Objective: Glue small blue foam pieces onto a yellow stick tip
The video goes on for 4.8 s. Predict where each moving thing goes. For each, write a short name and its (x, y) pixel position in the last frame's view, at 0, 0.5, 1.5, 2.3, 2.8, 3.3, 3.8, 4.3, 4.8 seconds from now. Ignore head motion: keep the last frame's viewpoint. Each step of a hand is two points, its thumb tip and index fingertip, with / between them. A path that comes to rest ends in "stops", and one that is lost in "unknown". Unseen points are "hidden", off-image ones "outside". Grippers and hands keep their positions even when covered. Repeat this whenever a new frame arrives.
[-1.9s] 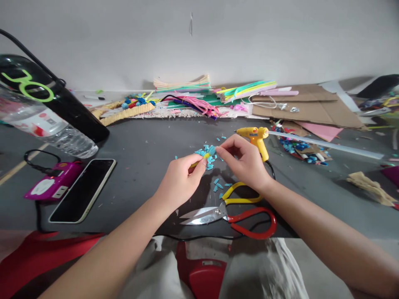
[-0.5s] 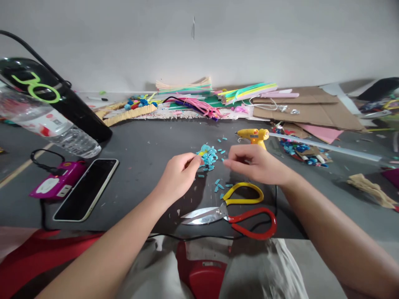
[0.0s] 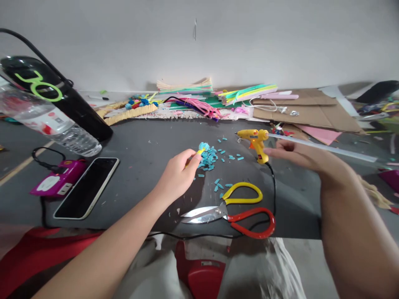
yellow stick with blue foam tip: (201, 151) (201, 150) (199, 152) (199, 152) (199, 153) (199, 150) (194, 148) (191, 145) (194, 148)
yellow hot glue gun: (256, 138) (254, 133) (239, 150) (241, 149) (243, 148) (256, 136) stops
left hand: (202, 156)/(198, 167) (200, 155)/(200, 166) (200, 155)/(194, 169) (201, 156)/(195, 169) (201, 157)/(197, 169) (199, 156)/(198, 165) (194, 153)/(194, 161) (192, 150)/(191, 160) (195, 153)/(191, 165)
right hand: (264, 154)/(288, 156) (245, 146)/(244, 148) (231, 161)/(241, 170) (232, 160)/(241, 168) (232, 159)/(246, 169) (245, 145)/(255, 151) (254, 149)/(275, 153) (208, 165)/(204, 163) (207, 159)/(204, 159)

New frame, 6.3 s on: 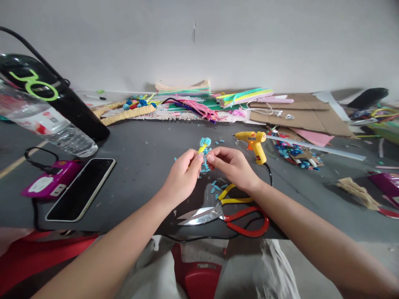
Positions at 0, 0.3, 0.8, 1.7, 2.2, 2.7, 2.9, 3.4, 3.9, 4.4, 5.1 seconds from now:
yellow stick with blue foam tip: (202, 149) (203, 149) (201, 154) (205, 159) (204, 158) (205, 158) (205, 158) (204, 158) (204, 157) (201, 155) (185, 152)
left hand: (204, 153)/(199, 169) (205, 156)/(200, 170) (202, 160)/(199, 172) (204, 165)/(195, 176) (204, 164)/(197, 176) (204, 164)/(194, 176) (204, 164)/(195, 177) (204, 164)/(196, 176) (204, 163)/(197, 176) (199, 159)/(201, 163) (183, 156)/(180, 166)
right hand: (207, 158)/(208, 163) (208, 159)/(210, 164) (214, 155)/(216, 157) (213, 154)/(217, 157) (216, 154)/(219, 154) (214, 157)/(215, 157) (214, 157)/(215, 156) (215, 156)/(215, 155) (214, 159)/(214, 152) (226, 152)/(225, 150) (243, 219)/(238, 200)

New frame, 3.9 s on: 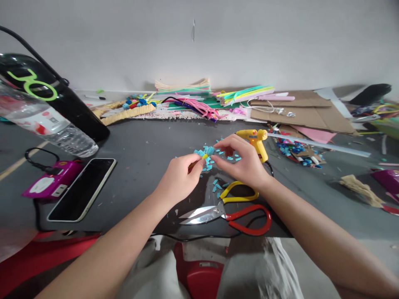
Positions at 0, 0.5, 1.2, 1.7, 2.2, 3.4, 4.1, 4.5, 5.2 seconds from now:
yellow stick with blue foam tip: (205, 156) (202, 154) (186, 151) (188, 149) (189, 147) (196, 151) (196, 152) (196, 152) (192, 147)
yellow hot glue gun: (256, 137) (256, 137) (256, 137) (256, 137) (255, 138) (235, 153) (234, 152) (235, 151) (251, 139)
left hand: (205, 162)/(199, 175) (200, 157)/(202, 162) (184, 155)/(181, 165) (185, 152)/(186, 160) (188, 152)/(189, 160) (194, 155)/(192, 166) (194, 155)/(192, 165) (194, 156)/(191, 166) (190, 152)/(189, 159)
right hand: (215, 157)/(215, 151) (227, 150)/(226, 148) (245, 217)/(240, 199) (261, 184)/(272, 183) (253, 154)/(265, 153) (225, 164)/(221, 165) (225, 166)/(227, 171) (225, 164)/(216, 154) (240, 148)/(247, 153)

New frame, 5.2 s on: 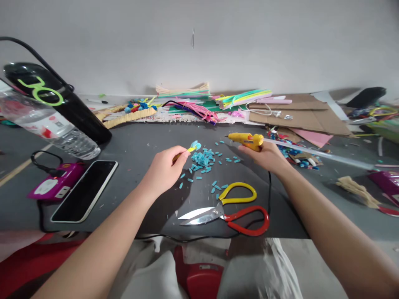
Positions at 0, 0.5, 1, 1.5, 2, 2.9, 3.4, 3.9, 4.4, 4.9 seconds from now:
yellow stick with blue foam tip: (191, 149) (190, 150) (192, 149) (190, 148) (201, 148) (205, 151) (200, 152) (203, 156) stops
small blue foam piece: hidden hidden hidden hidden (207, 159) (207, 161) (214, 154) (214, 152) (213, 153) hidden
left hand: (190, 154)/(189, 161) (190, 154)/(188, 163) (190, 154)/(188, 162) (189, 154)/(188, 162) (203, 153)/(202, 163) (208, 156)/(202, 172) (201, 158)/(200, 167) (204, 162)/(202, 171) (203, 166)/(199, 177) (204, 165)/(200, 176)
right hand: (239, 150)/(245, 155) (244, 156)/(263, 154) (226, 164)/(221, 161) (207, 155)/(202, 155) (209, 159)/(210, 159) (209, 163)/(209, 166) (217, 154)/(217, 157) (217, 154)/(217, 157) (217, 154)/(217, 157) (220, 152)/(220, 153)

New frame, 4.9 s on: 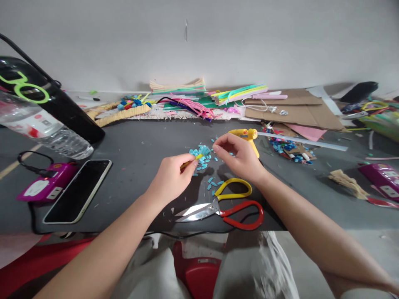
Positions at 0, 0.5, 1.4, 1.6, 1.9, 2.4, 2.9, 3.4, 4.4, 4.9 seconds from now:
left hand: (198, 163)/(194, 173) (199, 162)/(196, 173) (198, 161)/(196, 171) (199, 163)/(194, 173) (200, 163)/(195, 174) (200, 161)/(200, 165) (202, 160)/(206, 158) (198, 155)/(198, 162) (199, 159)/(197, 170) (196, 155)/(196, 166)
right hand: (214, 149)/(214, 150) (208, 156)/(205, 153) (211, 149)/(206, 148) (210, 151)/(205, 151) (209, 155)/(204, 153) (213, 152)/(208, 148) (215, 149)/(212, 146) (212, 153)/(209, 148) (205, 155)/(207, 154) (215, 160)/(217, 164)

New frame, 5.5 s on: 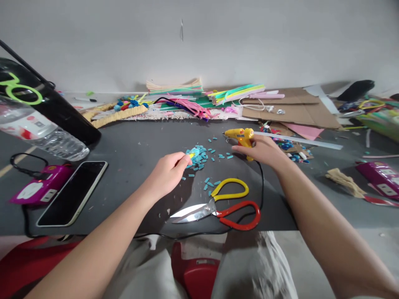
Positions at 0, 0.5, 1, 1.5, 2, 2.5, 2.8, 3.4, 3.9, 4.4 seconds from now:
yellow stick with blue foam tip: (191, 155) (189, 153) (189, 154) (189, 154) (190, 154) (190, 155) (190, 155) (187, 152) (181, 149) (179, 148)
yellow hot glue gun: (243, 137) (228, 148) (223, 151) (224, 151) (224, 150) (225, 150) (226, 149) (246, 133) stops
left hand: (192, 156)/(192, 167) (189, 155)/(186, 167) (190, 155)/(187, 168) (189, 155)/(186, 169) (190, 155)/(187, 169) (190, 157)/(188, 169) (190, 158)/(188, 168) (185, 155)/(185, 164) (180, 153)/(180, 162) (179, 152)/(179, 160)
right hand: (235, 148)/(249, 149) (220, 158)/(222, 164) (217, 162)/(212, 160) (217, 162)/(207, 154) (218, 162)/(206, 152) (218, 161)/(208, 151) (219, 159)/(210, 150) (236, 140)/(246, 144) (250, 168)/(251, 171) (195, 161)/(195, 156)

